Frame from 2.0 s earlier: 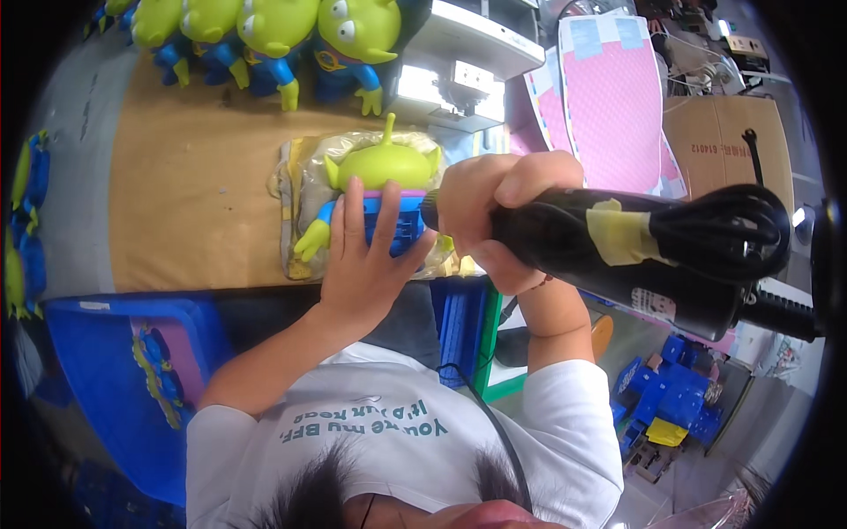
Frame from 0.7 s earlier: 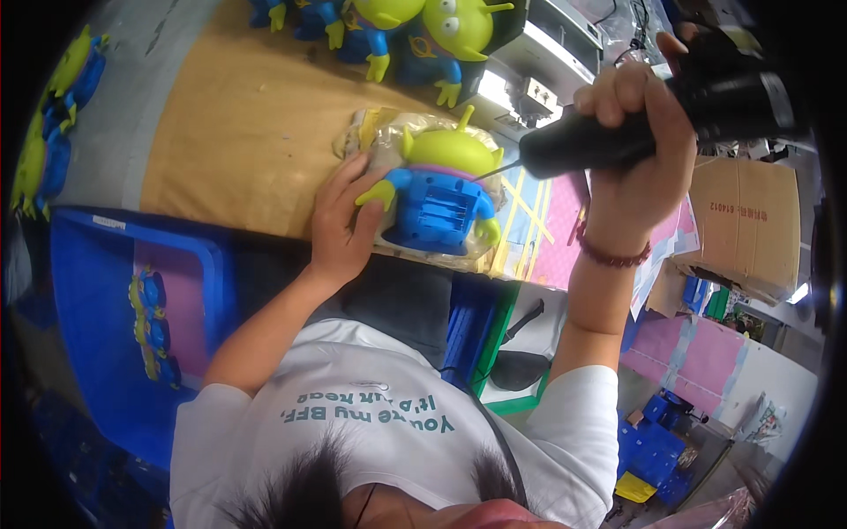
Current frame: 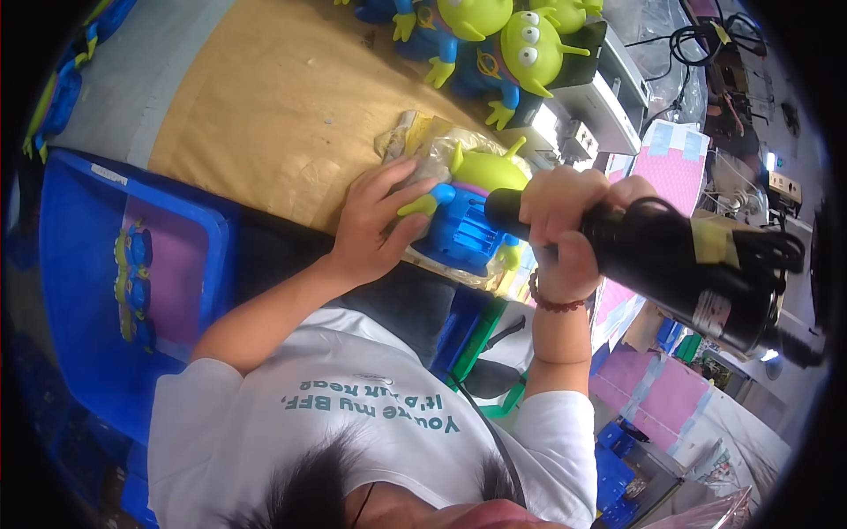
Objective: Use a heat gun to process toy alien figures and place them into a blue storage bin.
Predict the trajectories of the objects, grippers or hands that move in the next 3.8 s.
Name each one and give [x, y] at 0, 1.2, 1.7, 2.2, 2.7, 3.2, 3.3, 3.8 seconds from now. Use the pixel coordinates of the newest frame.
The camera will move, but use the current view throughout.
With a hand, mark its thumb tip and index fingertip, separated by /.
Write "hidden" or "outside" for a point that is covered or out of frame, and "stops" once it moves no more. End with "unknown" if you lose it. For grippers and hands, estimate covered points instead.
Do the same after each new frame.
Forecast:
black electric screwdriver: [648, 258] [725, 186] [691, 240] [650, 336] [641, 353] [707, 157] [693, 132] [675, 310]
left hand: [420, 216]/[429, 181] [415, 248]/[427, 182] [414, 248]/[427, 184] [422, 249]/[425, 182] unknown
right hand: [551, 231]/[594, 200] [698, 152]/[713, 143] [678, 220]/[683, 182] [588, 328]/[635, 278] [567, 343]/[620, 310] [683, 130]/[680, 126] [659, 112]/[650, 115] [637, 291]/[678, 214]

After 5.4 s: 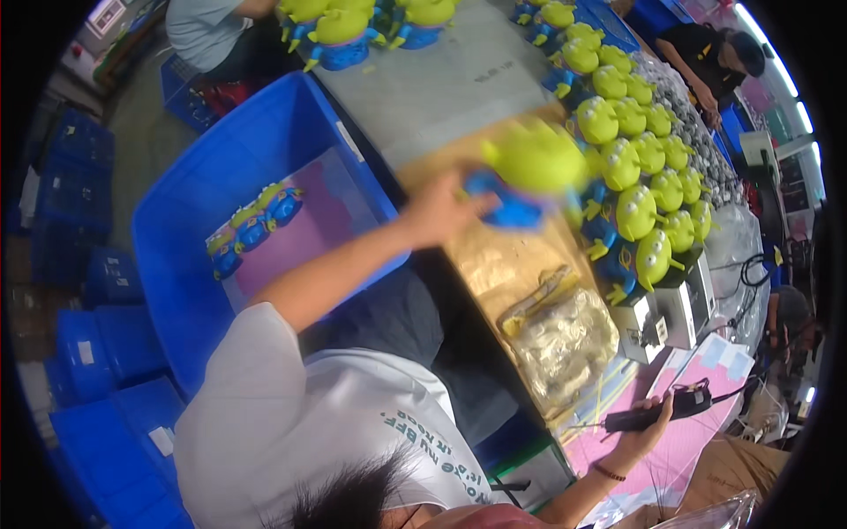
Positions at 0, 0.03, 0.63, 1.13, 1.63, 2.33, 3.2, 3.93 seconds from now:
black electric screwdriver: [658, 410] [657, 410] [659, 386] [657, 389] [653, 375] [736, 370] [710, 395] [681, 403]
green and blue alien toy: [527, 176] [495, 142] [376, 38] stops
green and blue alien toy: [281, 205] [281, 205] [281, 205] [274, 205] [297, 197] [584, 358] [580, 342] [575, 346]
left hand: [501, 228]/[500, 197] [470, 181]/[462, 157] [368, 78]/[339, 67] [290, 206]/[258, 219] [282, 201]/[310, 202] [563, 356]/[575, 364] [558, 368]/[586, 379] [556, 378]/[581, 378]
right hand: [673, 398]/[667, 396] [671, 399]/[665, 398] [672, 370]/[668, 368] [669, 339]/[667, 342] [662, 341]/[661, 343] [732, 347]/[743, 342] [689, 371]/[705, 355] [640, 396]/[669, 377]

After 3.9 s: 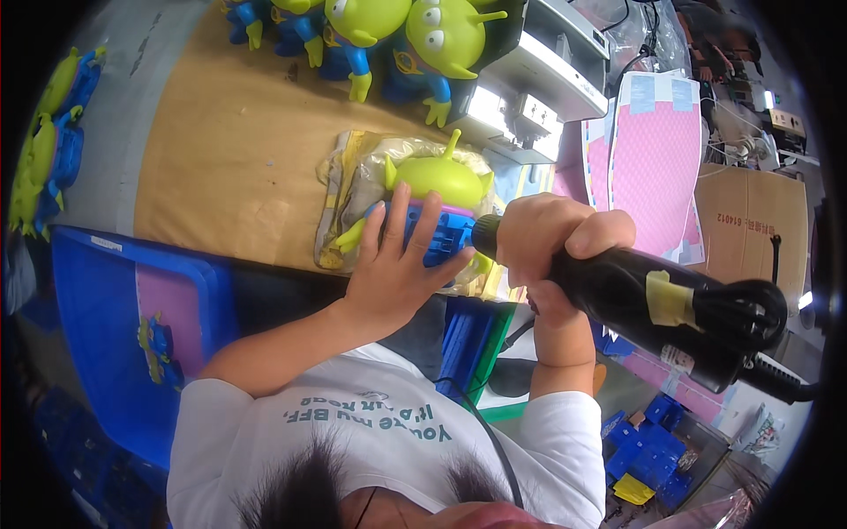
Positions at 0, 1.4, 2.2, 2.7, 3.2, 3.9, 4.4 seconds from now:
black electric screwdriver: [629, 291] [635, 236] [508, 240] [603, 202] [655, 70] [638, 313] [605, 374]
green and blue alien toy: [430, 214] [419, 222] [404, 222] [419, 221] [430, 224] stops
left hand: [437, 267]/[466, 249] [373, 235]/[372, 194] [373, 238]/[372, 196] [399, 270]/[379, 200] [396, 266]/[370, 203] [395, 263]/[372, 203] [391, 261]/[371, 204]
right hand: [529, 305]/[576, 246] [595, 210]/[584, 162] [424, 265]/[494, 180] [440, 210]/[480, 157] [619, 46]/[633, 34] [543, 296]/[612, 230] [512, 373]/[562, 323]

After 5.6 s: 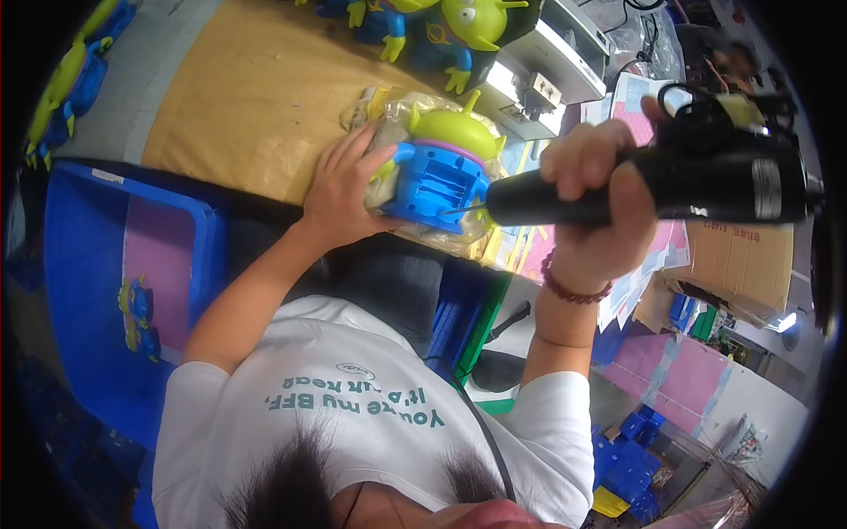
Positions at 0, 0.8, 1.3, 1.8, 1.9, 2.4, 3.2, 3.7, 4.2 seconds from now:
black electric screwdriver: [655, 185] [584, 233] [700, 222] [640, 209] [634, 210] [613, 174] [628, 200] [651, 204] [662, 72]
green and blue alien toy: [442, 167] [434, 166] [446, 170] outside [134, 8] [121, 20] stops
green and blue alien toy: [136, 299] [136, 299] [136, 299] [136, 299] [136, 299] [136, 299] [138, 271] [217, 223] [447, 168]
left hand: [408, 217]/[394, 147] [408, 220]/[396, 148] [431, 176]/[402, 166] [137, 37]/[137, 39] [126, 38]/[122, 42] [121, 194]/[94, 195] [141, 275]/[148, 273] [194, 296]/[283, 195] [400, 187]/[433, 195]
right hand: [614, 163]/[617, 108] [447, 250]/[490, 170] [687, 215]/[702, 174] [657, 194]/[655, 181] [648, 193]/[644, 181] [612, 121]/[609, 124] [630, 140]/[628, 150] [642, 181]/[659, 152] [625, 45]/[629, 44]

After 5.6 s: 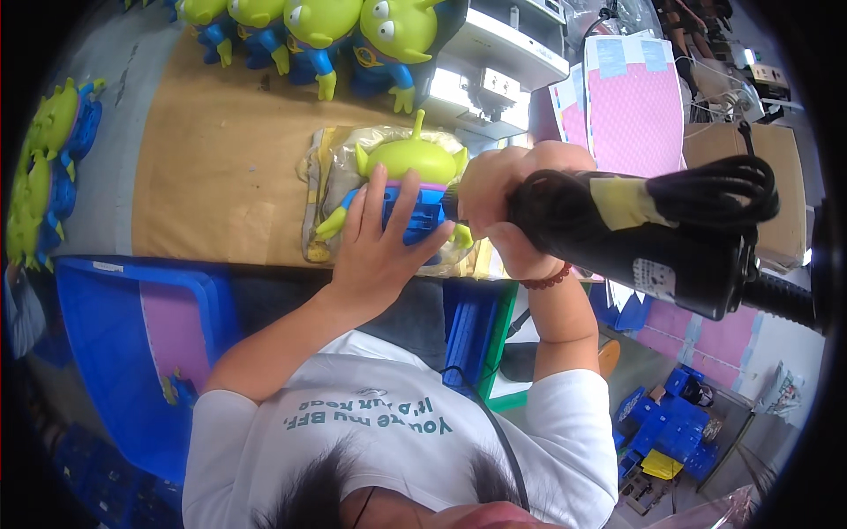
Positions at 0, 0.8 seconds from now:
black electric screwdriver: [609, 231] [640, 202]
left hand: [417, 247]/[447, 225] [412, 264]/[443, 227]
right hand: [483, 213]/[507, 190] [542, 200]/[591, 143]

